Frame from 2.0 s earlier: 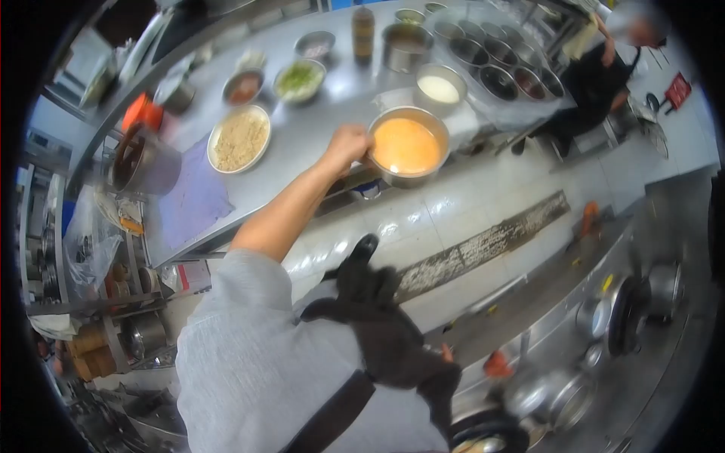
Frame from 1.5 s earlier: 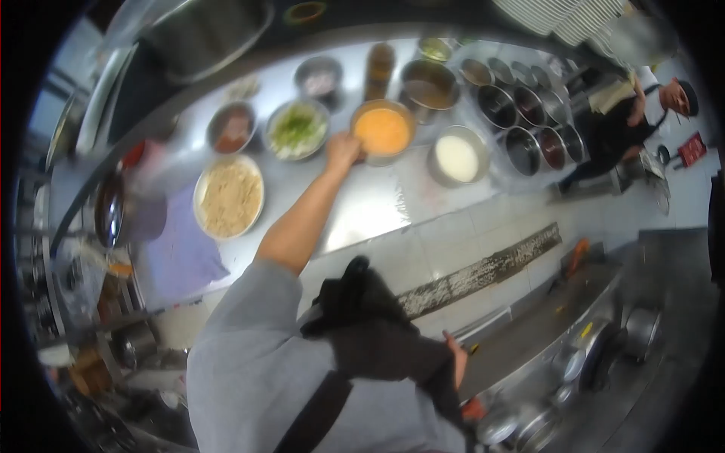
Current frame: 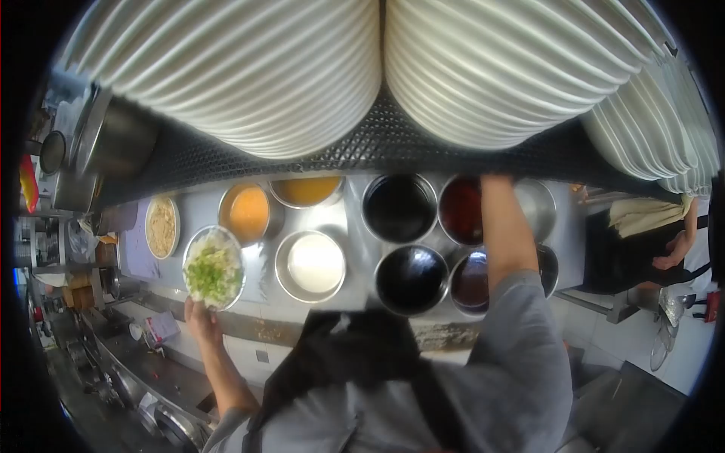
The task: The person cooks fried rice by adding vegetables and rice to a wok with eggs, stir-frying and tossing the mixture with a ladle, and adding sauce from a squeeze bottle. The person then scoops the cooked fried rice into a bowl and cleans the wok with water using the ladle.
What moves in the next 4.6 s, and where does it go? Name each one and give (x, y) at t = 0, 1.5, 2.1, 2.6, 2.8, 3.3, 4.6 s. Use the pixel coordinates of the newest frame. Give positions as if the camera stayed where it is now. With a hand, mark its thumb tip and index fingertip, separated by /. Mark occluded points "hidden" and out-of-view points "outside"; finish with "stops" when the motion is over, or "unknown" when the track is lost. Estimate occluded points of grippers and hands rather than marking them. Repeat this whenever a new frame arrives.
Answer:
shallow steel ingredient bowl: (213, 268) (352, 217) (345, 217) (343, 221) (348, 218) (361, 217) (361, 215)
left hand: (199, 298)/(199, 290) (311, 234)/(308, 231) (311, 241)/(309, 235) (308, 245)/(305, 241) (311, 240)/(308, 236) (316, 227)/(311, 223) (314, 224)/(315, 214)
right hand: (472, 120)/(481, 113) (503, 145)/(503, 132) (438, 126)/(438, 112) (455, 129)/(455, 117) (473, 137)/(473, 125) (555, 184)/(545, 182) (523, 155)/(520, 146)

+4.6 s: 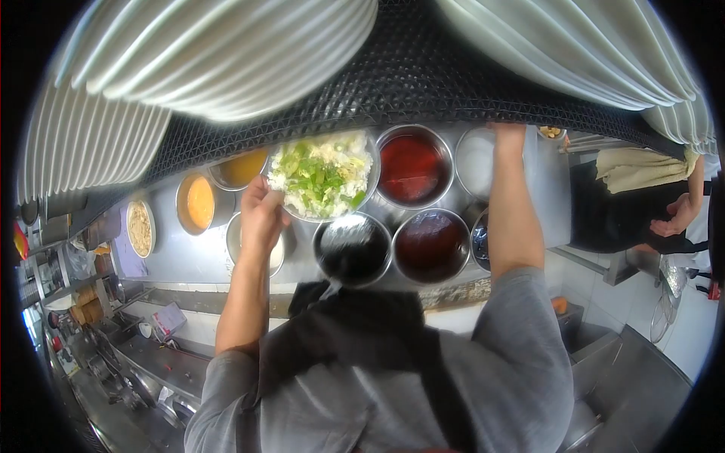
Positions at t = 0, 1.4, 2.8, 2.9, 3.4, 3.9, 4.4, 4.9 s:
shallow steel ingredient bowl: (324, 174) (317, 170) (270, 200) (271, 202) (259, 196) (267, 197) (270, 197) (273, 209)
long steel ladle: hidden hidden (190, 342) (189, 340) (156, 319) (157, 313) (169, 305) (149, 295)
left hand: (281, 189)/(282, 179) (284, 203)/(284, 191) (325, 174)/(323, 189) (324, 170)/(323, 184) (305, 159)/(305, 172) (318, 162)/(318, 171) (328, 172)/(334, 165) (331, 186)/(332, 185)
right hand: (490, 103)/(488, 94) (471, 71)/(467, 72) (126, 261)/(121, 270) (140, 256)/(141, 262) (122, 226)/(120, 247) (148, 237)/(149, 246) (148, 200)/(154, 211) (149, 202)/(156, 211)

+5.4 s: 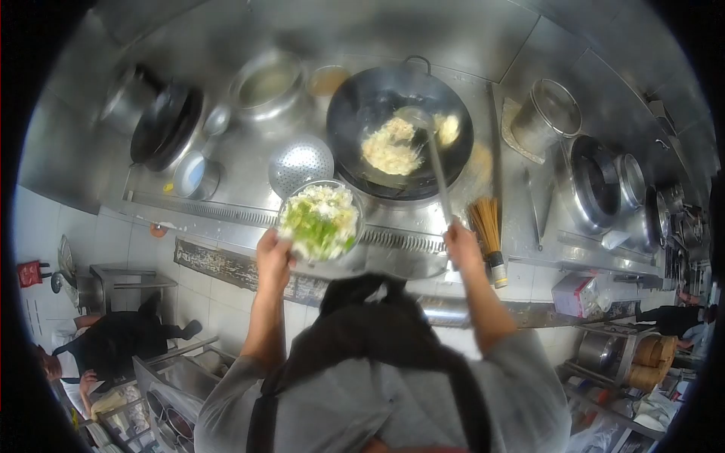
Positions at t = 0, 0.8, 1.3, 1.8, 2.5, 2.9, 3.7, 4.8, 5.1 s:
shallow steel ingredient bowl: (319, 221) (321, 228) (319, 228) (316, 225) (320, 223) (319, 224) (317, 224) (320, 219) (332, 163)
long steel ladle: (434, 153) (439, 150) (409, 150) (409, 158) (432, 156) (420, 163) (436, 159) (402, 168) (449, 146)
left hand: (291, 238)/(291, 232) (290, 245)/(288, 241) (288, 243)/(285, 241) (287, 240)/(284, 237) (288, 241)/(287, 237) (287, 241)/(287, 237) (289, 241)/(286, 239) (290, 231)/(288, 230) (295, 179)/(297, 172)
right hand: (446, 231)/(450, 230) (457, 232)/(457, 225) (446, 237)/(442, 226) (439, 228)/(442, 216) (456, 230)/(460, 214) (455, 233)/(460, 221) (456, 225)/(460, 210) (430, 235)/(436, 218) (468, 232)/(474, 214)

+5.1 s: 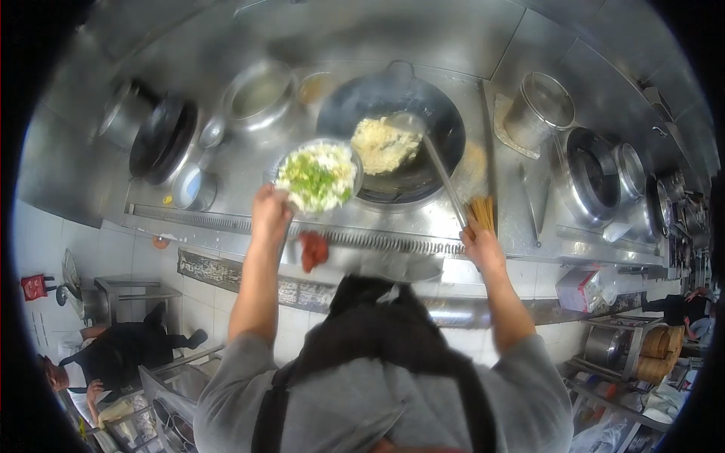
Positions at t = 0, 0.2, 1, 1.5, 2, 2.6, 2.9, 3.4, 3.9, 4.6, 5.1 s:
shallow steel ingredient bowl: (318, 177) (324, 119) (393, 110) (353, 117) (343, 293) (342, 407) outside outside stops
long steel ladle: (433, 153) (428, 161) (446, 180) (441, 145) (430, 141) stops
left hand: (283, 195)/(285, 187) (293, 132)/(294, 127) (376, 117)/(376, 112) (336, 125)/(333, 121) unknown
right hand: (460, 238)/(466, 219) (460, 243)/(465, 229) (506, 256)/(504, 234) (478, 244)/(482, 222) unknown

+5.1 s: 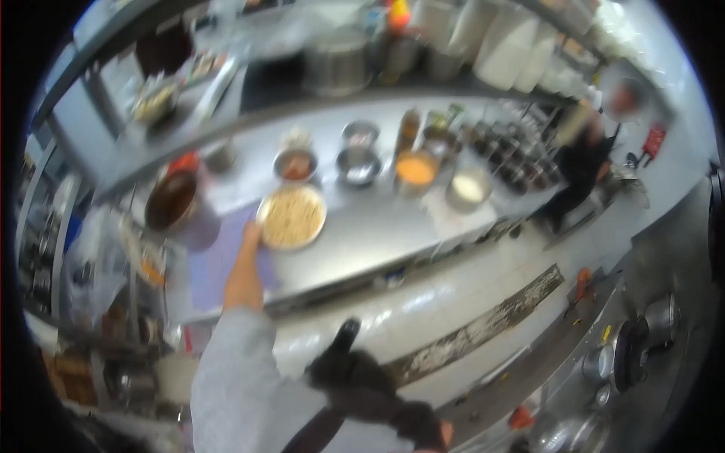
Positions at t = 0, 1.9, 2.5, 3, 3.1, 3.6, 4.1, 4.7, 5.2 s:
empty white plate: hidden hidden (342, 257) (335, 251) (340, 259) (406, 320) (303, 217) hidden hidden
left hand: (262, 223)/(258, 222) (349, 107)/(343, 102) (332, 282)/(329, 274) (339, 258)/(336, 248) (341, 263)/(337, 255) (389, 332)/(389, 325) (312, 246)/(312, 233) (458, 381)/(464, 377) (524, 419)/(528, 413)
right hand: (428, 420)/(433, 418) (437, 385)/(433, 389) (380, 414)/(381, 413) (382, 408)/(382, 409) (382, 406)/(382, 406) (399, 398)/(400, 398) (443, 420)/(445, 417) outside outside

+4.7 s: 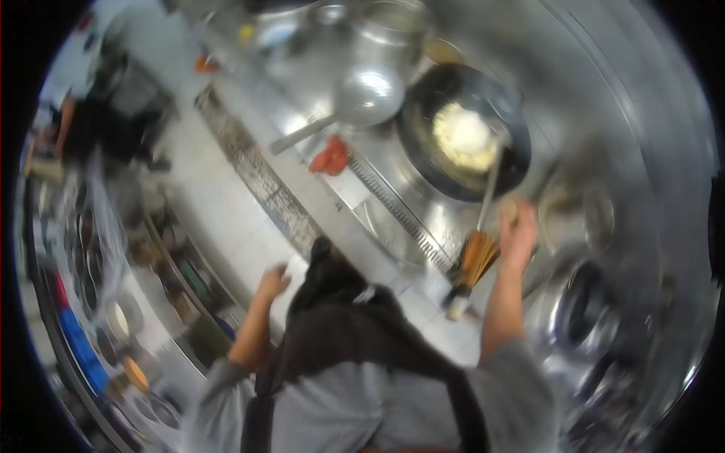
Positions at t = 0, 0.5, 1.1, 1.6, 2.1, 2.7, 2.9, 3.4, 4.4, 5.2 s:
long steel ladle: (494, 176) (520, 155) (520, 153) (487, 165) (450, 148) (491, 207) (470, 213) (465, 205) (541, 125) (533, 107)
red cloth: (331, 157) (334, 159) (340, 153) (378, 140) (396, 158) (413, 166) (411, 159) (409, 157) (416, 154) (416, 156)
left hand: (291, 276)/(287, 263) (331, 163)/(324, 154) (340, 145)/(351, 141) (384, 137)/(386, 130) (405, 137)/(404, 144) (420, 164)/(425, 160) (420, 160)/(422, 155) (414, 155)/(418, 150) (422, 153)/(425, 143) (421, 154)/(424, 146)
right hand: (504, 211)/(513, 201) (489, 224)/(505, 215) (512, 218)/(514, 213) (502, 230)/(503, 224) (467, 204)/(468, 201) (496, 295)/(507, 280) (490, 298)/(498, 280) (477, 298)/(489, 279) (605, 80)/(610, 91) (585, 58)/(591, 64)

